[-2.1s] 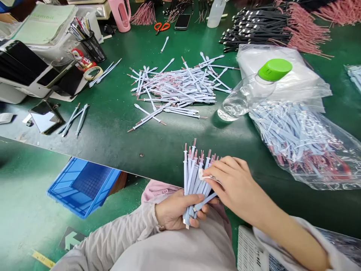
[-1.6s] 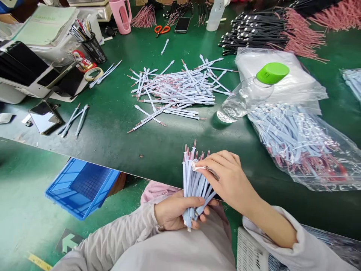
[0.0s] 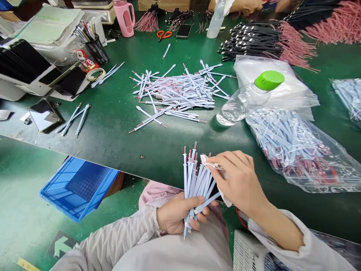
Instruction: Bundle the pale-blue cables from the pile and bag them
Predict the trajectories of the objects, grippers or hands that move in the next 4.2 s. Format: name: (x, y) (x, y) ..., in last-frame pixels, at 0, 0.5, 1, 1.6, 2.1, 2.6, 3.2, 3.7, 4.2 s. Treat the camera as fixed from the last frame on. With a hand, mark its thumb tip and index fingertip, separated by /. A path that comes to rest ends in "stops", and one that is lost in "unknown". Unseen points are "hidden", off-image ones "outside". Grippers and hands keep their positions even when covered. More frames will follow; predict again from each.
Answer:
white wiping cloth: (212, 167) (209, 171) (237, 152) (255, 98) (271, 111) (351, 83) (207, 174) (201, 176) (200, 170)
clear bottle with green lid: (247, 100) (247, 100) (247, 100) (238, 104) (261, 92) (279, 103) (266, 111) stops
right hand: (211, 165)/(207, 167) (210, 168)/(207, 170) (244, 141)/(243, 138) (275, 72)/(275, 85) (300, 81)/(293, 77) (302, 90)/(333, 68) (209, 171)/(200, 167) (203, 169)/(203, 175) (204, 165)/(204, 171)

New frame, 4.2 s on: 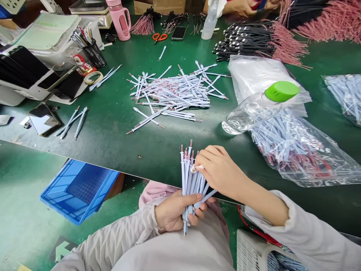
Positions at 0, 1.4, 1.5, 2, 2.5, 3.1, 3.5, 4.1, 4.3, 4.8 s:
bundle of pale-blue cables: (192, 187) (189, 189) (193, 186) (193, 186) (194, 175) (197, 161) (198, 197) (188, 163) (191, 161) (195, 167)
white wiping cloth: (196, 168) (184, 188) (211, 180) (256, 159) stops
left hand: (203, 195)/(213, 201) (202, 197)/(209, 200) (202, 197)/(211, 201) (203, 198)/(211, 205) (191, 151)/(201, 155) (189, 163)/(192, 156) (218, 209)/(222, 215) (206, 165)/(207, 161) (208, 167)/(205, 163) (215, 177)/(209, 171)
right hand: (200, 163)/(201, 169) (192, 169)/(189, 174) (194, 159)/(192, 162) (221, 190)/(198, 171) unknown

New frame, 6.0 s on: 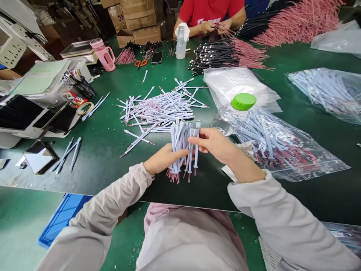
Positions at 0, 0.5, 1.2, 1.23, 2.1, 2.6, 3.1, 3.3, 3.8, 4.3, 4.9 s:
bundle of pale-blue cables: (182, 148) (173, 139) (175, 142) (175, 142) (171, 139) (179, 143) (168, 134) (173, 138) (170, 138) (173, 140) (177, 138)
left hand: (192, 152)/(192, 153) (184, 141)/(183, 138) (188, 146)/(187, 146) (188, 146)/(187, 145) (184, 140)/(182, 138) (190, 149)/(187, 149) (179, 137)/(177, 134) (184, 143)/(182, 138) (180, 137)/(179, 136) (181, 139)/(180, 140) (179, 137)/(180, 136)
right hand: (187, 139)/(191, 141) (190, 127)/(190, 131) (186, 131)/(191, 135) (187, 131)/(192, 135) (193, 124)/(194, 130) (197, 113)/(199, 119) unknown

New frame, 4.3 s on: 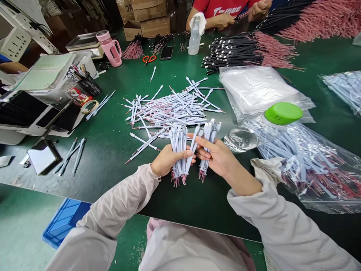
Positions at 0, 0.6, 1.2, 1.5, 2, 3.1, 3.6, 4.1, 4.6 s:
bundle of pale-blue cables: (185, 152) (190, 150) (192, 152) (193, 153) (196, 150) (198, 154) (198, 156) (202, 156) (204, 155)
left hand: (195, 153)/(192, 151) (193, 149)/(192, 146) (193, 151)/(190, 148) (194, 152)/(191, 151) (187, 147)/(185, 145) (191, 149)/(190, 148) (194, 153)/(192, 150) (195, 150)/(193, 154) (192, 151)/(189, 152)
right hand: (196, 138)/(190, 138) (203, 132)/(202, 136) (197, 137)/(198, 142) (192, 141)/(197, 146) (194, 137)/(201, 141) (192, 141)/(199, 143) (192, 143)/(194, 144) (193, 144)/(201, 150) (191, 143)/(200, 147)

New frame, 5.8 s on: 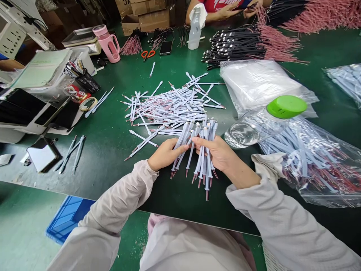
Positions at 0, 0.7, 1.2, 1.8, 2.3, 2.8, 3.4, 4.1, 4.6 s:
bundle of pale-blue cables: (202, 154) (201, 149) (202, 152) (201, 154) (202, 152) (198, 153) (206, 167) (254, 243) outside
left hand: (190, 146)/(189, 149) (189, 145)/(188, 144) (194, 147)/(189, 151) (192, 144)/(190, 146) (188, 149)/(187, 149) (191, 150)/(192, 149) (183, 136)/(192, 140) (271, 207)/(246, 169) (354, 223)/outside
right hand: (193, 138)/(195, 139) (196, 133)/(196, 134) (194, 138)/(201, 142) (191, 143)/(194, 142) (192, 140)/(198, 139) (192, 141)/(196, 142) (198, 146)/(194, 152) (247, 258)/(230, 243) outside

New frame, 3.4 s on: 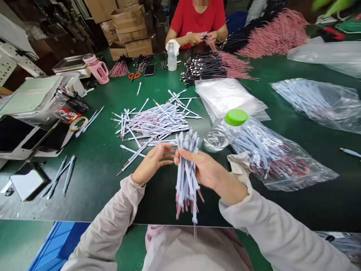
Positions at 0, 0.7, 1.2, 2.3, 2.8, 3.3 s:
bundle of pale-blue cables: (187, 172) (229, 231) outside hidden (279, 150) hidden
clear plastic bag of pale-blue cables: (272, 154) (272, 154) (272, 154) (286, 146) (294, 157) (294, 157)
left hand: (167, 147)/(176, 150) (236, 197)/(219, 169) (299, 202)/(324, 172) (349, 223)/(350, 173) (292, 212)/(310, 200) (171, 131)/(170, 113)
right hand: (179, 155)/(177, 160) (225, 245)/(214, 237) outside/(355, 252) unknown

